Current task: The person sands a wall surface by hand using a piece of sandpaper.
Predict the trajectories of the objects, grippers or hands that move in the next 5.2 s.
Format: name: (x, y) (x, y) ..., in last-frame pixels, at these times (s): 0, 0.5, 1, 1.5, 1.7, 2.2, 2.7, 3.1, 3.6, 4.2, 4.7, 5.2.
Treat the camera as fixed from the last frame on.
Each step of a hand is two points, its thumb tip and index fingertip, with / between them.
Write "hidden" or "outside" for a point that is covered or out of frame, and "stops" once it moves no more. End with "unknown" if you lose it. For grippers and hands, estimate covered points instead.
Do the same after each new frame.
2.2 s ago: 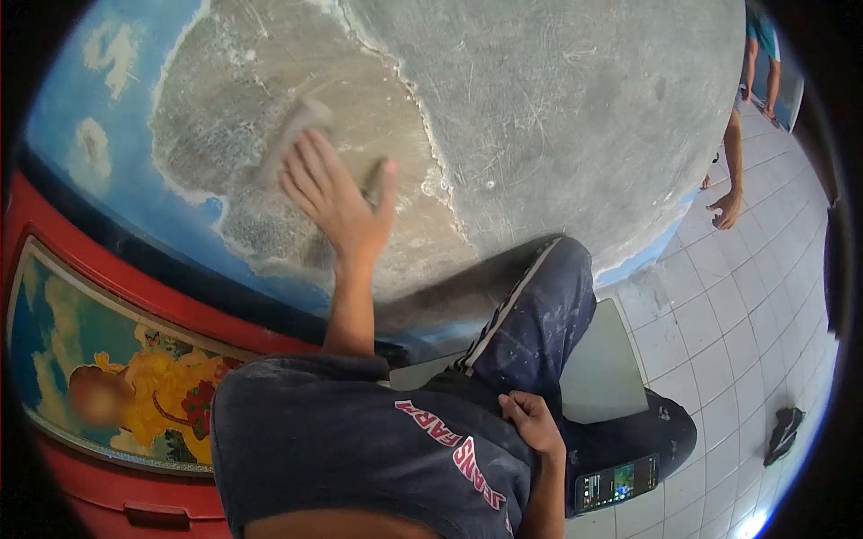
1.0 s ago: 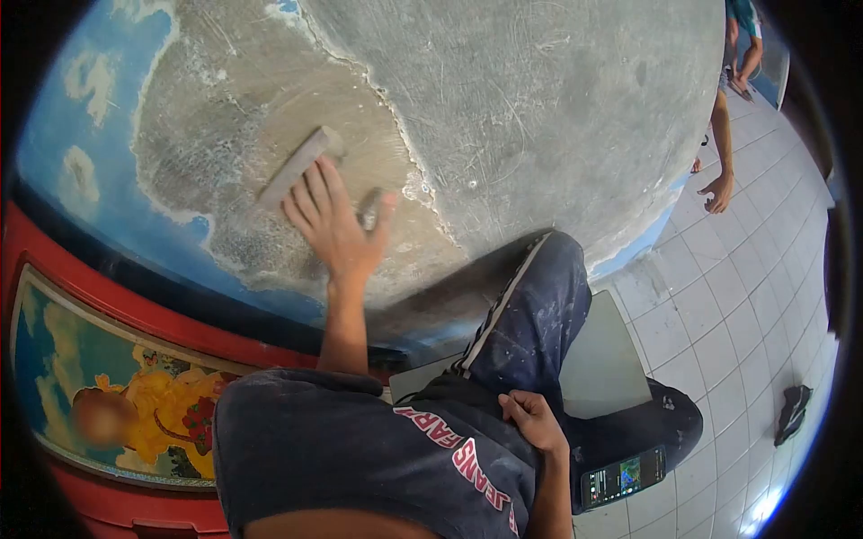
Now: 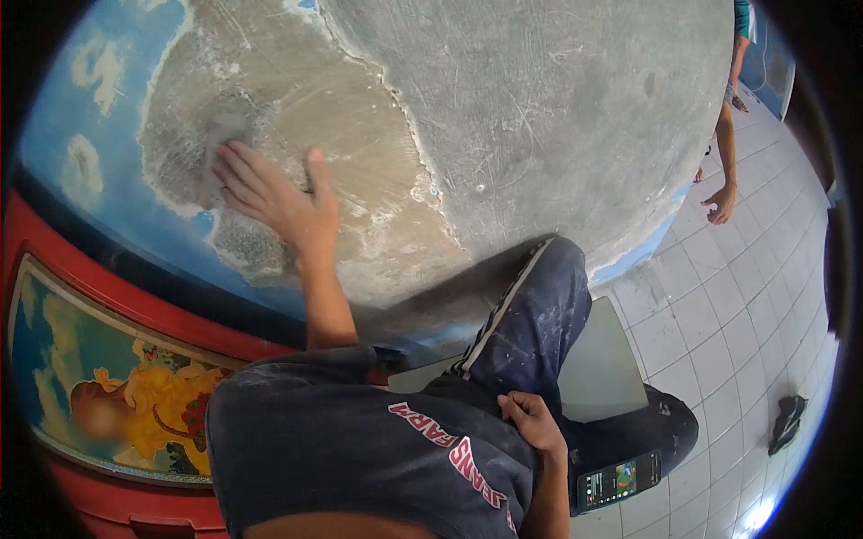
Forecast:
gray rolled sandpaper: (220, 152) (300, 161) (291, 167) (247, 133) (358, 172) (322, 169) (293, 132) (262, 137) (289, 146) (281, 154) (300, 139) (419, 186)
left hand: (328, 152)/(239, 144) (383, 180)/(302, 156) (391, 189)/(319, 155) (353, 142)/(262, 126) (430, 198)/(360, 159) (419, 191)/(339, 158) (405, 159)/(332, 124) (383, 147)/(298, 120) (399, 164)/(309, 138) (392, 174)/(311, 144) (407, 157)/(320, 131) (461, 229)/(434, 189)

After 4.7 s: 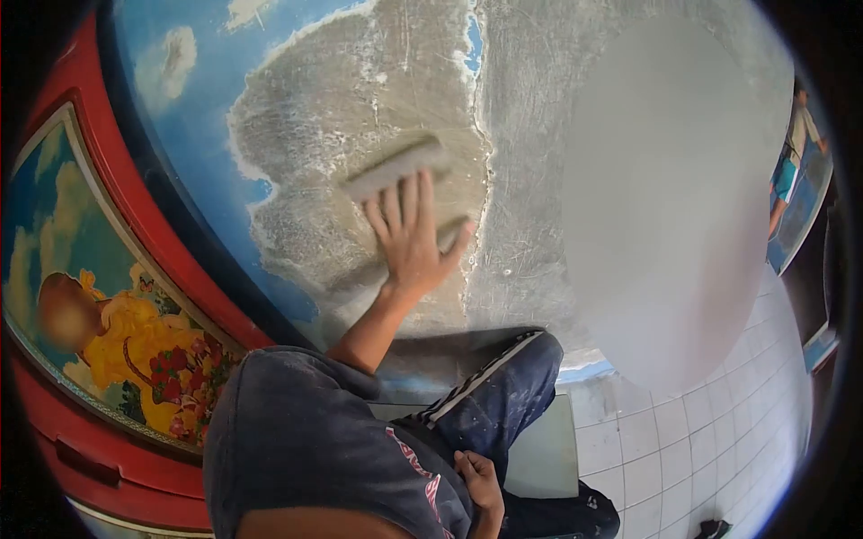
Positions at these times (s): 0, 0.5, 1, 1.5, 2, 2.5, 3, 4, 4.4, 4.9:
gray rolled sandpaper: (395, 168) (459, 250) (430, 263) (402, 232) (406, 243) (410, 246) (412, 244) (362, 182) (403, 215) (442, 143)
left hand: (474, 227)/(416, 171) (478, 299)/(471, 258) (451, 303)/(436, 267) (452, 280)/(420, 234) (455, 291)/(425, 246) (456, 296)/(425, 243) (457, 302)/(430, 245) (438, 235)/(386, 182) (456, 272)/(420, 215) (497, 216)/(475, 148)

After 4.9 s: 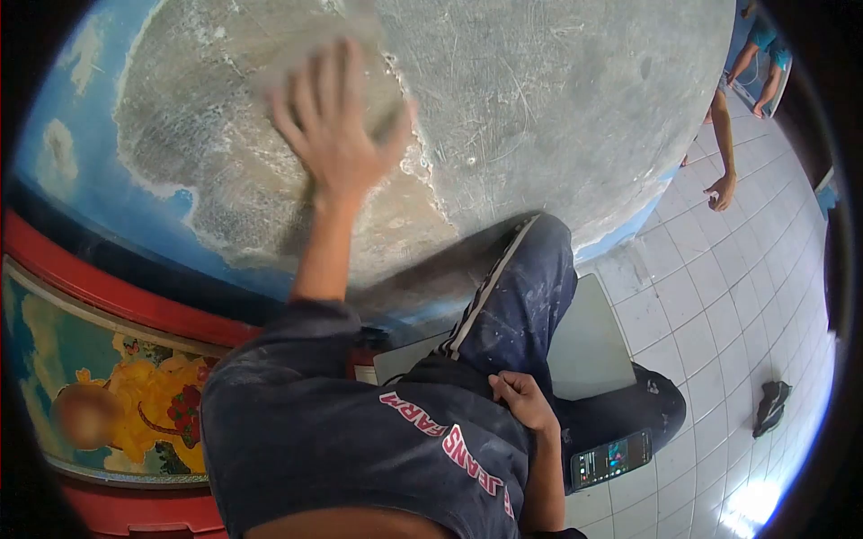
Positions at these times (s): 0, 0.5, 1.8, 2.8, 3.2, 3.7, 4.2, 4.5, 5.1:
gray rolled sandpaper: (313, 57) (385, 24) (379, 165) (287, 132) (314, 155) (268, 146) (252, 142) (266, 146) (275, 149)
left hand: (416, 103)/(353, 42) (453, 98)/(430, 23) (444, 214)/(402, 162) (400, 168)/(324, 129) (407, 182)/(334, 141) (387, 164)/(304, 132) (367, 151)/(276, 131) (375, 156)/(285, 135) (386, 162)/(298, 138)
right hand: (492, 378)/(500, 398) (495, 379)/(499, 400) (496, 374)/(501, 394) (494, 379)/(500, 400) (496, 377)/(501, 398) (495, 378)/(500, 398) (494, 380)/(498, 398) (634, 454)/(629, 446) (650, 482)/(660, 473)

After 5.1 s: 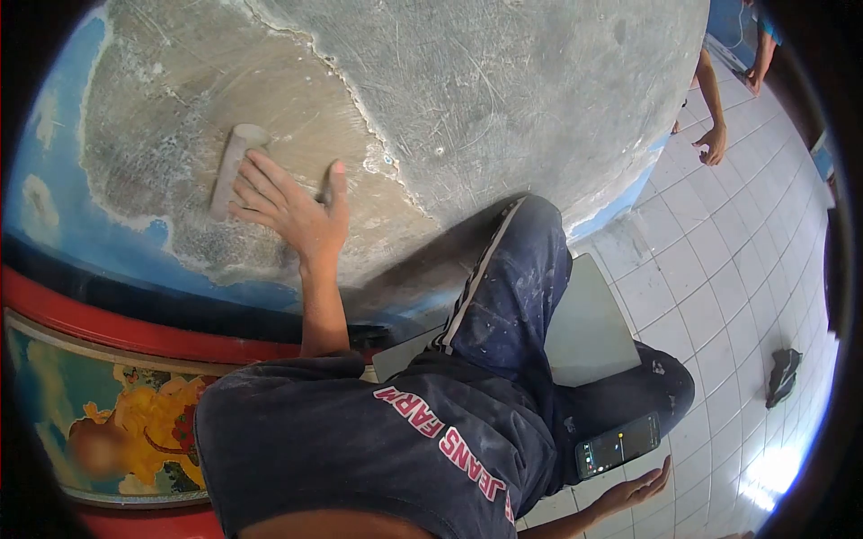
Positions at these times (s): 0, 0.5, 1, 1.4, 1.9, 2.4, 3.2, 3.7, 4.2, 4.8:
gray rolled sandpaper: (233, 168) (263, 150) (256, 152) (202, 150) (227, 163) (253, 165) (277, 164) (247, 157) (204, 143) (238, 154)
left hand: (347, 165)/(254, 154) (378, 161)/(286, 138) (363, 158)/(272, 142) (317, 148)/(225, 133) (326, 159)/(248, 148) (349, 172)/(271, 153) (379, 184)/(294, 154) (354, 167)/(265, 146) (318, 150)/(223, 140) (349, 163)/(257, 145)
right hand: (659, 470)/(670, 458) (631, 479)/(631, 454) (483, 381)/(501, 397) (475, 376)/(486, 396) (475, 380)/(483, 397) (476, 381)/(485, 397) (477, 375)/(489, 396) (478, 378)/(489, 397) (478, 378)/(492, 398) (475, 375)/(486, 394)

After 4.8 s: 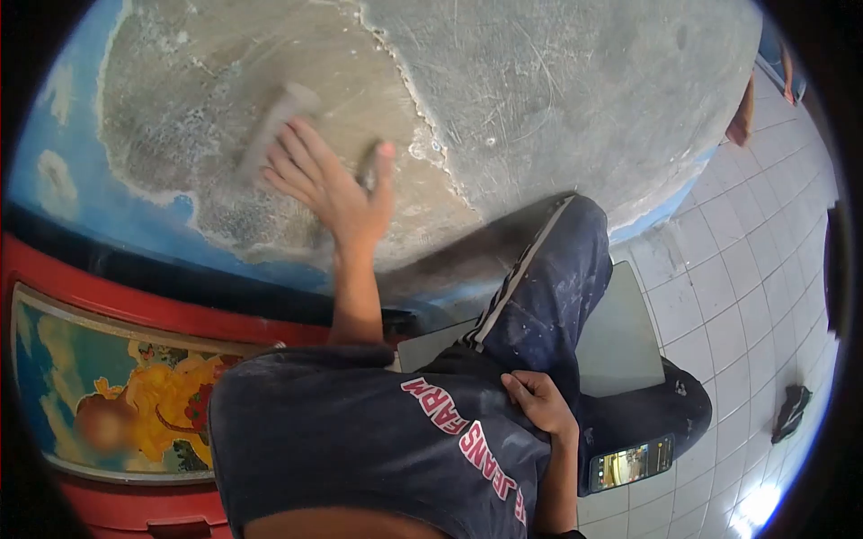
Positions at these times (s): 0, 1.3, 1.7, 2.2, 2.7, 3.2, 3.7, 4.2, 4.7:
gray rolled sandpaper: (272, 129) (300, 141) (277, 146) (315, 163) (295, 152) (229, 134) (324, 144) (361, 149) (302, 153)
left hand: (396, 147)/(294, 120) (406, 160)/(304, 134) (392, 153)/(297, 133) (417, 171)/(326, 146) (393, 162)/(306, 136) (356, 121)/(251, 118) (435, 171)/(346, 134) (437, 180)/(362, 140) (397, 170)/(312, 142)

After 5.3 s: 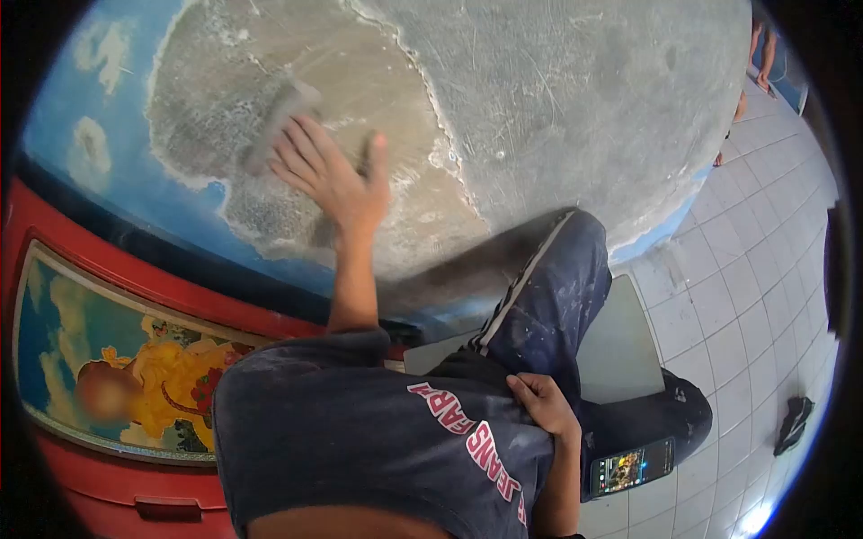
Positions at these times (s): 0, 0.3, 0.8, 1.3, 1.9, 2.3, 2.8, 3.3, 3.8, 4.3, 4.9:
gray rolled sandpaper: (276, 125) (303, 148) (265, 136) (292, 143) (315, 159) (332, 158) (297, 147) (250, 160) (295, 140) (345, 150) (287, 154)
left hand: (389, 138)/(301, 116) (403, 166)/(324, 139) (370, 143)/(280, 128) (400, 152)/(315, 134) (412, 178)/(343, 143) (425, 187)/(355, 155) (395, 161)/(312, 140) (356, 150)/(264, 147) (415, 150)/(319, 131) (427, 167)/(343, 140) (391, 164)/(299, 147)

